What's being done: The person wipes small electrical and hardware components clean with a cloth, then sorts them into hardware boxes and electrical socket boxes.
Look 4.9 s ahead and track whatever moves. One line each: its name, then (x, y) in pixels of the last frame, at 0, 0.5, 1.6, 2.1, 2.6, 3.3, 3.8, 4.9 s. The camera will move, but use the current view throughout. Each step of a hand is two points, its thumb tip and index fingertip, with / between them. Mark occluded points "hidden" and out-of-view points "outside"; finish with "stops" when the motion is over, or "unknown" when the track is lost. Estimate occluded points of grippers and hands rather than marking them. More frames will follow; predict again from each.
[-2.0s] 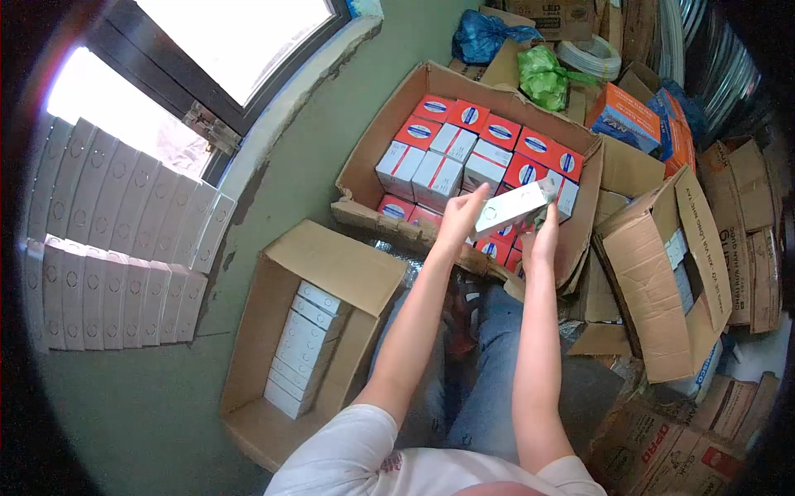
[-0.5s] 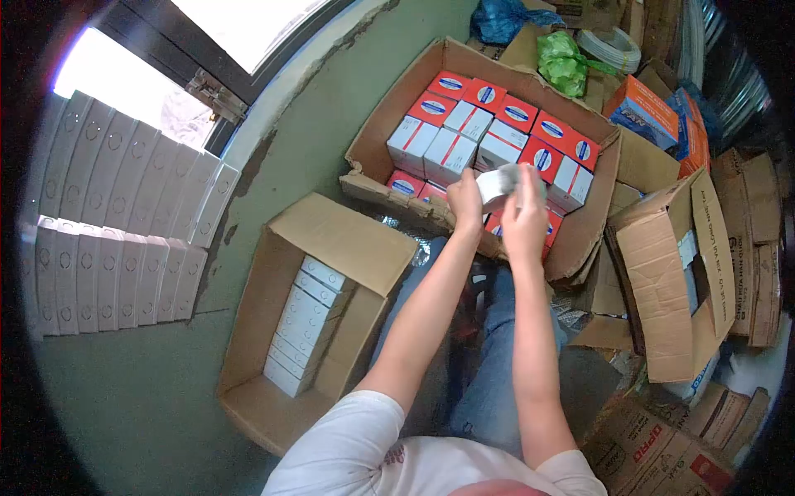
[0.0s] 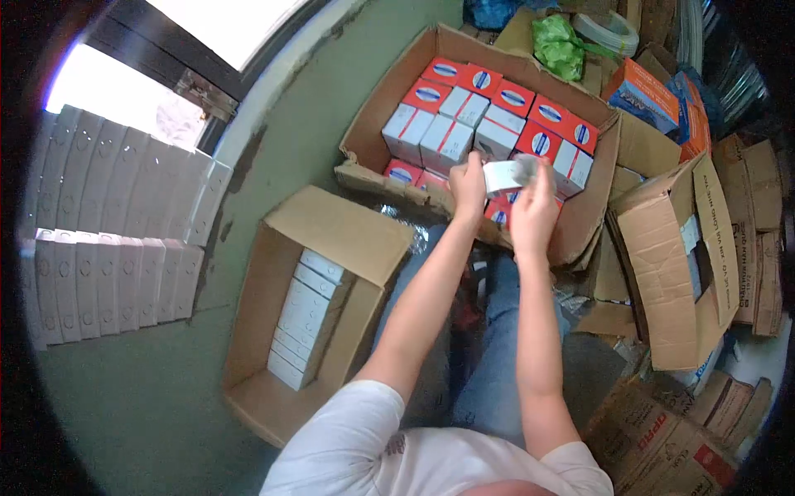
white plastic socket box: (504, 176) (510, 175) (509, 182) (515, 179) (515, 173) (515, 169) (517, 181) (490, 160)
gray wiping cloth: (528, 167) (537, 161) (519, 156) (540, 160) (533, 165) (537, 171) (527, 164) (497, 204)
left hand: (470, 153)/(485, 170) (474, 152)/(484, 174) (499, 152)/(516, 161) (500, 146)/(517, 157) (496, 144)/(516, 155) (486, 143)/(506, 149) (489, 145)/(512, 157) (452, 133)/(479, 139)
right hand: (531, 183)/(541, 159) (539, 172)/(544, 158) (519, 165)/(531, 148) (536, 164)/(550, 151) (534, 171)/(536, 155) (528, 177)/(556, 148) (523, 171)/(529, 147) (496, 213)/(492, 190)

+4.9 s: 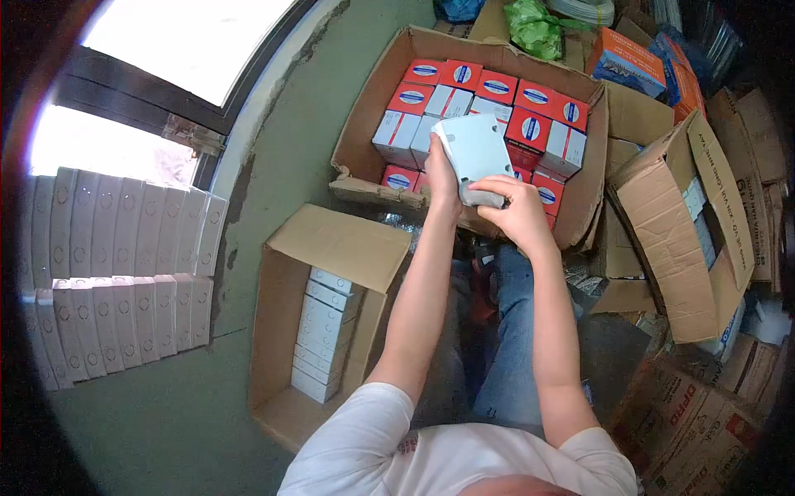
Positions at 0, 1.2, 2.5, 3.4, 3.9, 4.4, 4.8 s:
white plastic socket box: (475, 154) (462, 143) (486, 148) (491, 166) (500, 173) stops
gray wiping cloth: (484, 197) (478, 181) (486, 181) (523, 163) (527, 167) (522, 155) (497, 162)
left hand: (432, 134)/(460, 134) (411, 141)/(438, 127) (440, 138)/(468, 136) (456, 135)/(477, 143) (470, 137)/(491, 149) (472, 136)/(497, 147) (474, 139)/(494, 156)
right hand: (484, 207)/(477, 184) (477, 189)/(476, 167) (483, 189)/(485, 169) (522, 173)/(520, 150) (529, 176)/(524, 155) (525, 164)/(528, 137) (497, 173)/(497, 146)

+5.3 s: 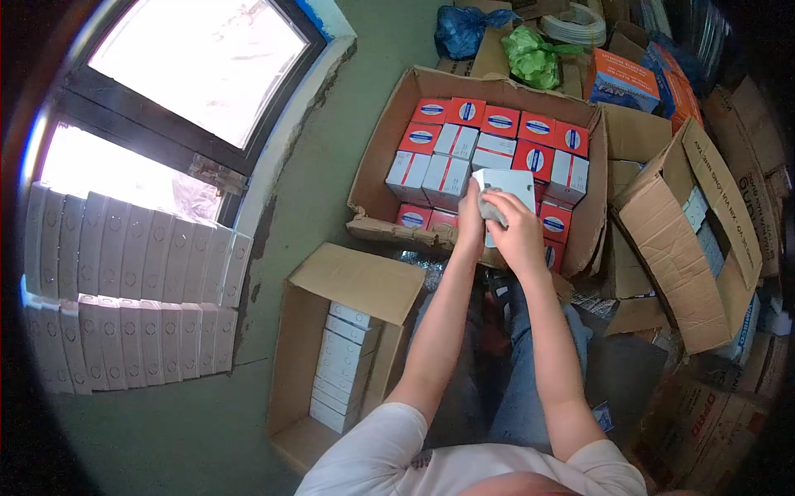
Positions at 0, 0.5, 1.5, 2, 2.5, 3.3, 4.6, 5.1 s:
white plastic socket box: (508, 196) (473, 185) (485, 191) (508, 191) (528, 183) (495, 178) (521, 193) (528, 190)
gray wiping cloth: (493, 211) (477, 235) (541, 193) (542, 193) (565, 199) (528, 183) (513, 213) (537, 206)
left hand: (470, 178)/(493, 187) (431, 181)/(455, 174) (457, 181)/(480, 171) (510, 192)/(502, 202) (518, 194)/(505, 172) (464, 175)/(457, 164) (502, 198)/(490, 170) (509, 205)/(498, 172)
right hand: (492, 220)/(488, 195) (477, 247)/(469, 225) (534, 193)/(543, 181) (539, 189)/(546, 178) (554, 181)/(562, 182) (531, 195)/(540, 173) (499, 226)/(501, 205) (533, 218)/(537, 213)

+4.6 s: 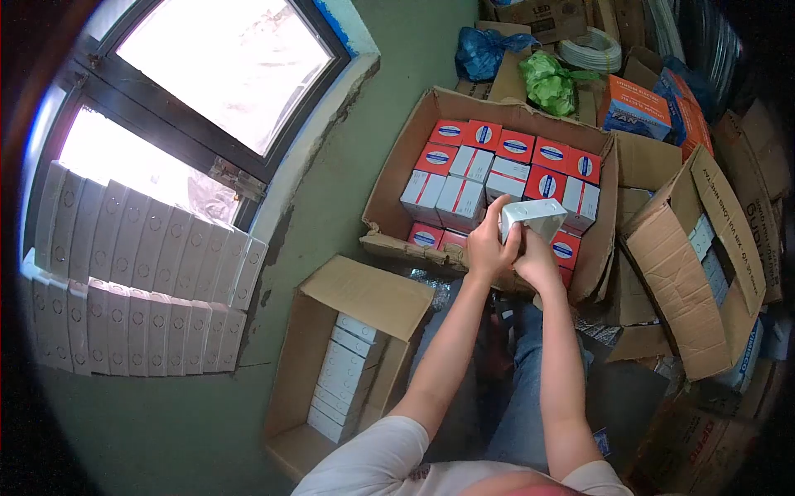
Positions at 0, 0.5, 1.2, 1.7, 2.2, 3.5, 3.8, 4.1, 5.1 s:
white plastic socket box: (532, 218) (539, 216) (518, 210) (530, 214) (529, 216) (529, 215) (523, 214) (494, 205) (526, 208)
gray wiping cloth: (523, 238) (547, 231) (516, 234) (527, 220) (517, 228) (528, 226) (525, 225) (501, 228) (545, 215)
left hand: (513, 223)/(503, 195) (520, 229)/(511, 197) (504, 219)/(489, 191) (500, 205)/(494, 189) (492, 201)/(503, 201) (504, 208)/(504, 211) (500, 209)/(499, 210) (464, 210)/(470, 210) (505, 208)/(504, 209)
right hand: (509, 250)/(512, 229) (542, 243)/(547, 239) (505, 245)/(506, 227) (516, 216)/(522, 208) (506, 233)/(510, 221) (517, 226)/(525, 216) (518, 226)/(524, 215) (501, 234)/(505, 217) (541, 219)/(549, 205)

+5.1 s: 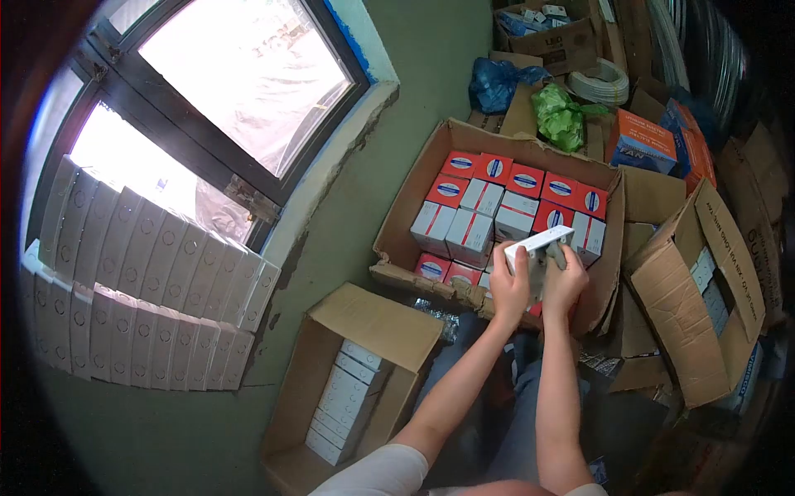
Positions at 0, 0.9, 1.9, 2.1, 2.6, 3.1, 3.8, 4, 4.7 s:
white plastic socket box: (538, 248) (533, 271) (522, 266) (520, 269) (531, 258) (521, 311) hidden hidden hidden
gray wiping cloth: (555, 254) (569, 256) (553, 261) (540, 276) (557, 265) (529, 306) (526, 304) (535, 308) (544, 311)
left hand: (519, 248)/(517, 247) (513, 255)/(511, 253) (509, 252)/(497, 246) (508, 251)/(495, 248) (524, 269)/(516, 255) (489, 346)/(488, 312) unknown
right hand: (551, 257)/(560, 244) (570, 256)/(592, 237) (547, 260)/(552, 255) (540, 275)/(543, 261) (542, 269)/(562, 247) (512, 297)/(514, 283) (517, 310)/(517, 301) (522, 310)/(524, 301) (539, 313)/(537, 296)

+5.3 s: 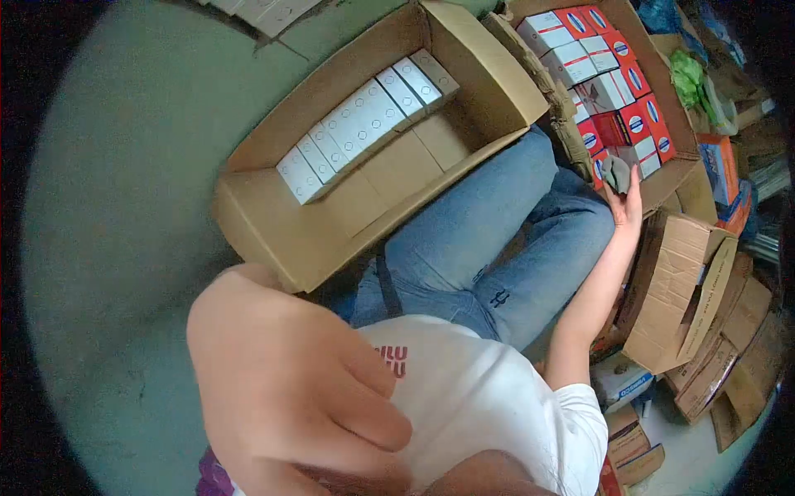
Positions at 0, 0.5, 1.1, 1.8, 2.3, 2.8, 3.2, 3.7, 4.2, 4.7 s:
white plastic socket box: (383, 105) (383, 105) (410, 123) (670, 154) (664, 130) (676, 125) (675, 111) (676, 119) (679, 115) (679, 129)
gray wiping cloth: (616, 174) (613, 178) (605, 167) (654, 140) (686, 160) (645, 143) (654, 131) (662, 130) (670, 130) (664, 133)
left hand: outside (399, 124)/(375, 88) (420, 152)/(403, 106) (640, 190)/(693, 110) (659, 124)/(661, 107) (668, 117)/(664, 102) (666, 104)/(662, 92) (666, 104)/(663, 96) (670, 104)/(665, 93) (670, 109)/(663, 104)
right hand: (636, 167)/(622, 161) (622, 177)/(619, 163) (611, 167)/(611, 159) (643, 132)/(645, 120) (679, 152)/(691, 154) (635, 144)/(651, 129) (648, 134)/(661, 123) (655, 128)/(668, 111) (667, 124)/(674, 120) (656, 123)/(663, 123)

